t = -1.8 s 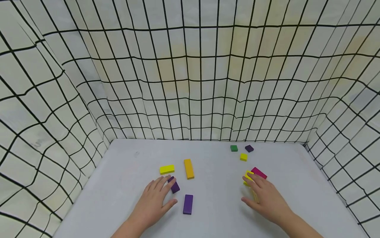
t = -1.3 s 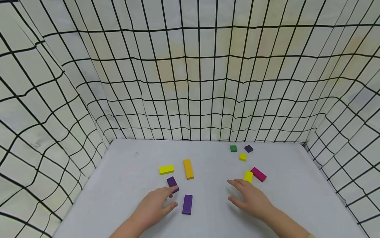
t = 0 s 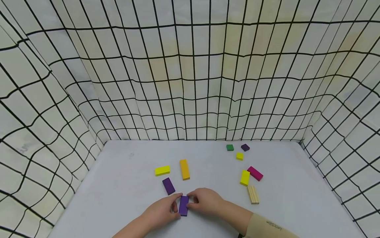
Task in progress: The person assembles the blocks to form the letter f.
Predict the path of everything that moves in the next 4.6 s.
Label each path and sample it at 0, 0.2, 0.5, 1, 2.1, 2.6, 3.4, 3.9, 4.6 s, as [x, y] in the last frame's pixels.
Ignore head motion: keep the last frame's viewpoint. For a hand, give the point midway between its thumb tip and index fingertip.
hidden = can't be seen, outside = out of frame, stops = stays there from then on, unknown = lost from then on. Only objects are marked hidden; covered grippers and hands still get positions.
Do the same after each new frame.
purple rectangular block: [183, 206] [184, 206] [184, 205] [188, 204] [199, 207] [210, 207] [213, 209] stops
right hand: [180, 201] [179, 201] [180, 201] [182, 198] [193, 199] [204, 200] [207, 201] stops

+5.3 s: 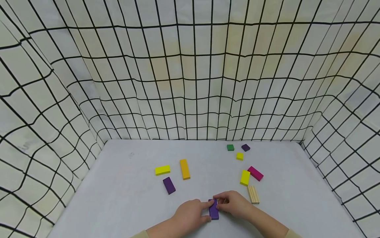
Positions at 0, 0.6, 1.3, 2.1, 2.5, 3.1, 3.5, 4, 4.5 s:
ridged natural wood block: [253, 194] [253, 194] [253, 194] [253, 195] [255, 196] [246, 193] [229, 191] [212, 189] [212, 190]
right hand: [206, 202] [218, 195] [246, 188] [244, 192] [247, 192] [238, 187] [222, 184] [205, 182] [205, 185]

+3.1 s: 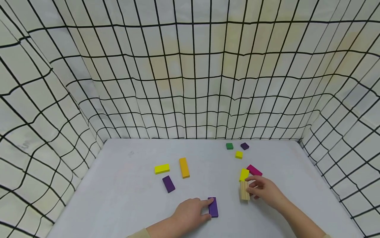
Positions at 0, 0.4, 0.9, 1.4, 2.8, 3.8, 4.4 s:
ridged natural wood block: [245, 191] [228, 189] [211, 187] [211, 188] [211, 191] stops
right hand: [237, 185] [221, 182] [204, 180] [204, 183] [204, 186] stops

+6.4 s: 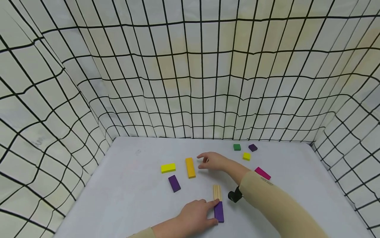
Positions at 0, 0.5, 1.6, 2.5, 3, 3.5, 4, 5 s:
long orange block: [191, 168] [191, 168] [195, 165] [218, 156] [218, 163] [216, 171] [215, 173] [216, 174]
right hand: [190, 163] [183, 163] [188, 159] [211, 148] [210, 155] [208, 163] [208, 166] [208, 169]

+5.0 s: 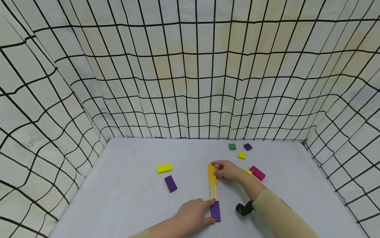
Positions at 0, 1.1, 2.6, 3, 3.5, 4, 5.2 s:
yellow rectangular block: [249, 173] [249, 173] [247, 178] [246, 178] [239, 176] [237, 176] [224, 167]
right hand: [204, 168] [207, 165] [238, 174] [237, 176] [230, 175] [229, 174] [215, 166]

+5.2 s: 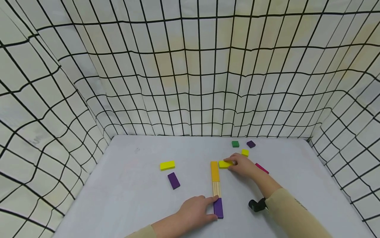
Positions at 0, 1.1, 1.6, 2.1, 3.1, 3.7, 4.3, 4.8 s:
left hand: [211, 208] [212, 208] [211, 208] [211, 207] [180, 177] [168, 177] [168, 180] [170, 181]

